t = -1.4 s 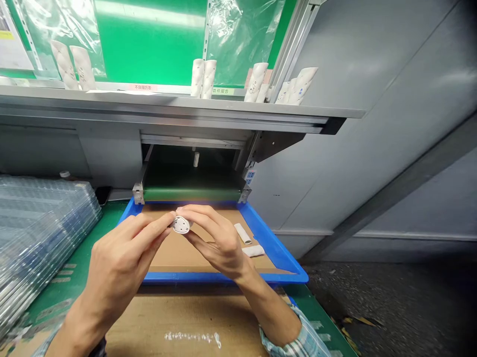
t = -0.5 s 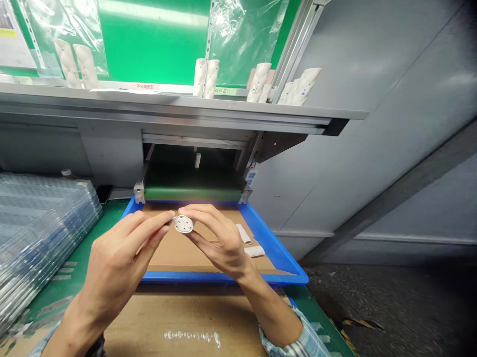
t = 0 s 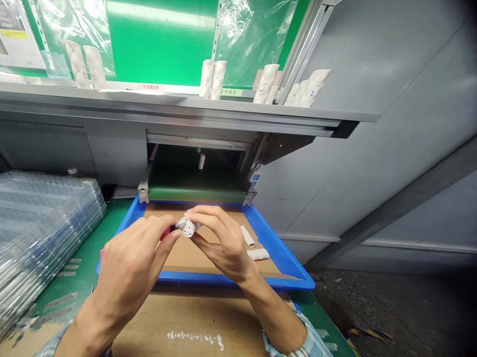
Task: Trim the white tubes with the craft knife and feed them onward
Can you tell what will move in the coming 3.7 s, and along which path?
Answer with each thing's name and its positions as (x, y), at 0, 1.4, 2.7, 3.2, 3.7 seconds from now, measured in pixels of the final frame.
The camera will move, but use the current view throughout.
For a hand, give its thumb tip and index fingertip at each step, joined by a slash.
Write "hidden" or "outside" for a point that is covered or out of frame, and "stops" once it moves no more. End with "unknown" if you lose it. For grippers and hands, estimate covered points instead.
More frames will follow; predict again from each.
white tube with perforated end: (187, 227) (179, 233) (188, 233) (188, 234) (195, 226)
pink craft knife: (165, 233) (157, 260) (166, 234) (168, 240) (173, 250)
left hand: (176, 232)/(177, 223) (182, 246)/(180, 233) (190, 240)/(162, 247) (189, 241)/(163, 253) (193, 250)/(192, 219)
right hand: (189, 226)/(184, 216) (184, 231)/(172, 204) (182, 241)/(184, 225) (182, 240)/(184, 227) (207, 210)/(193, 195)

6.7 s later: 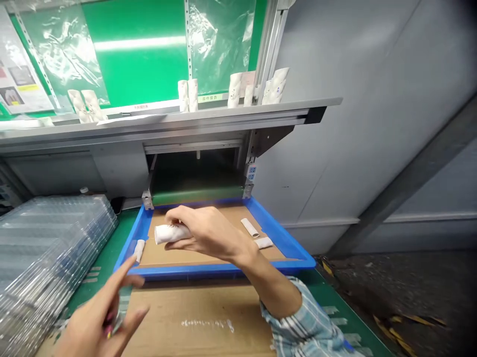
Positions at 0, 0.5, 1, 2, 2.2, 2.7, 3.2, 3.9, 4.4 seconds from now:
white tube with perforated end: (172, 233) (197, 219) (186, 216) (183, 216) (183, 216) (183, 215) (183, 216) (183, 213) (181, 212)
pink craft knife: (109, 325) (168, 232) (158, 230) stops
left hand: (142, 286)/(136, 253) (192, 225)/(188, 212) (184, 221)/(182, 210) (181, 220)/(182, 208) (182, 220)/(181, 210) (180, 219)/(179, 210) (180, 219)/(181, 210) (177, 218)/(176, 207) (178, 217)/(173, 210)
right hand: (163, 250)/(165, 226) (202, 228)/(198, 208) (191, 224)/(188, 204) (193, 219)/(187, 205) (192, 218)/(187, 206) (189, 220)/(187, 206) (191, 218)/(188, 205) (192, 219)/(189, 199) (187, 216)/(184, 203)

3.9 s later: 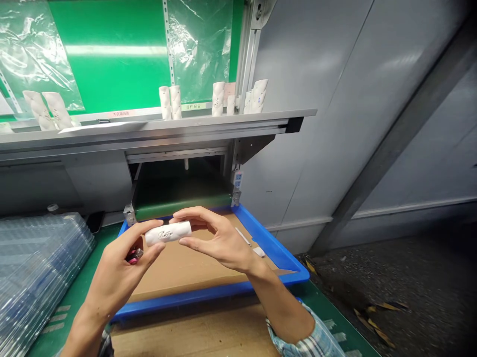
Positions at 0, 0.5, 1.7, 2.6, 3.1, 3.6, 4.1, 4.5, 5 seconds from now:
white tube with perforated end: (168, 233) (166, 231) (173, 248) (173, 248) (173, 244) (174, 243) (175, 242) (174, 242) (167, 241)
pink craft knife: (135, 256) (135, 255) (154, 254) (154, 254) (155, 252) (157, 250) (158, 251) (161, 257) (146, 257)
left hand: (160, 241)/(159, 226) (162, 239)/(156, 229) (173, 253)/(161, 251) (172, 254)/(157, 266) (172, 252)/(159, 258) (171, 251)/(157, 265) (172, 252)/(160, 262) (173, 251)/(163, 269) (167, 250)/(160, 238)
right hand: (178, 242)/(174, 218) (173, 238)/(169, 223) (179, 253)/(159, 243) (179, 251)/(163, 242) (174, 252)/(165, 234) (173, 244)/(173, 235) (176, 240)/(177, 235) (176, 237)/(177, 235) (168, 251)/(165, 227)

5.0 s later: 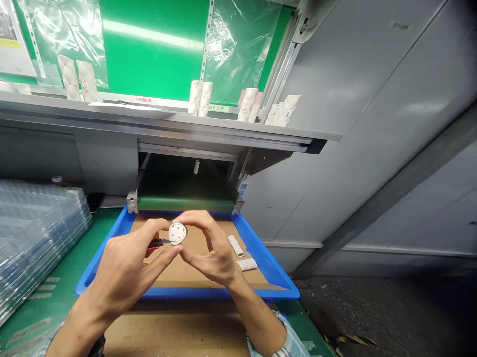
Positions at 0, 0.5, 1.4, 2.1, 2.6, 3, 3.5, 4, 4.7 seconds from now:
white tube with perforated end: (177, 233) (185, 231) (185, 234) (182, 233) (180, 233) (177, 247) (174, 228) (186, 222) (177, 233)
pink craft knife: (154, 245) (158, 225) (163, 239) hidden hidden (149, 252) (140, 248) (148, 235) (155, 238)
left hand: (177, 242)/(170, 229) (158, 229)/(169, 217) (169, 242)/(179, 227) (165, 239)/(177, 227) (162, 238)/(175, 228) (178, 242)/(183, 239) (169, 239)/(184, 233) (166, 232)/(156, 222) (179, 240)/(152, 248)
right hand: (175, 243)/(178, 219) (178, 237)/(180, 221) (182, 237)/(180, 222) (184, 235)/(175, 221) (181, 236)/(173, 221) (174, 250)/(189, 202) (180, 233)/(179, 199) (178, 231)/(183, 207) (172, 242)/(171, 223)

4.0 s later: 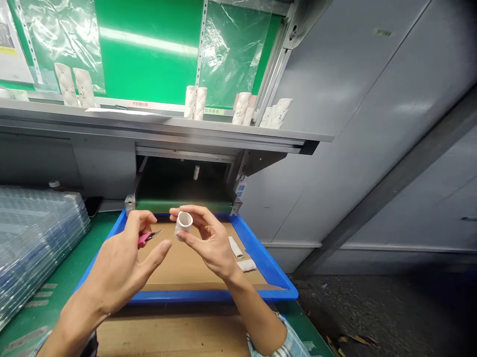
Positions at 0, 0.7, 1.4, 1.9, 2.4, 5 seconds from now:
white tube with perforated end: (183, 224) (175, 235) (175, 237) (181, 231) (177, 252) hidden
pink craft knife: (145, 238) (153, 240) (154, 242) (150, 248) (152, 272) hidden
left hand: (163, 235)/(153, 225) (177, 242)/(150, 250) (174, 243)/(156, 241) (177, 246)/(165, 245) (180, 257)/(180, 242) unknown
right hand: (175, 233)/(180, 209) (170, 244)/(168, 226) (172, 244)/(168, 226) (182, 229)/(181, 209) (167, 229)/(164, 237) (190, 175)/(194, 172)

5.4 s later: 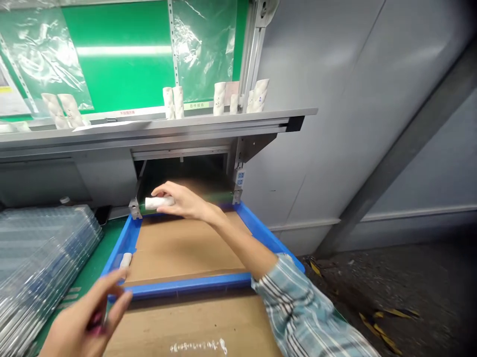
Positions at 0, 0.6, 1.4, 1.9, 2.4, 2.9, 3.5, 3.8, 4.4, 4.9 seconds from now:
white tube with perforated end: (160, 202) (172, 223) (167, 231) (166, 233) (162, 233) (167, 234) (170, 237) (165, 235) (171, 230) (171, 233)
pink craft knife: (97, 323) (141, 241) (137, 249) (139, 251) (135, 250) (142, 255) (146, 261) (140, 257) (87, 269) (88, 272)
left hand: (130, 275)/(129, 249) (165, 229)/(164, 220) (165, 238)/(167, 225) (164, 237)/(168, 226) (162, 239)/(165, 224) (160, 243)/(168, 225) (158, 244)/(171, 228) (162, 242)/(166, 225) (160, 240)/(157, 224) (161, 240)/(160, 227)
right hand: (159, 211)/(152, 196) (173, 231)/(171, 218) (173, 239)/(170, 220) (172, 242)/(170, 225) (176, 237)/(166, 222) (181, 235)/(166, 222) (181, 220)/(168, 227) (176, 236)/(166, 223) stops

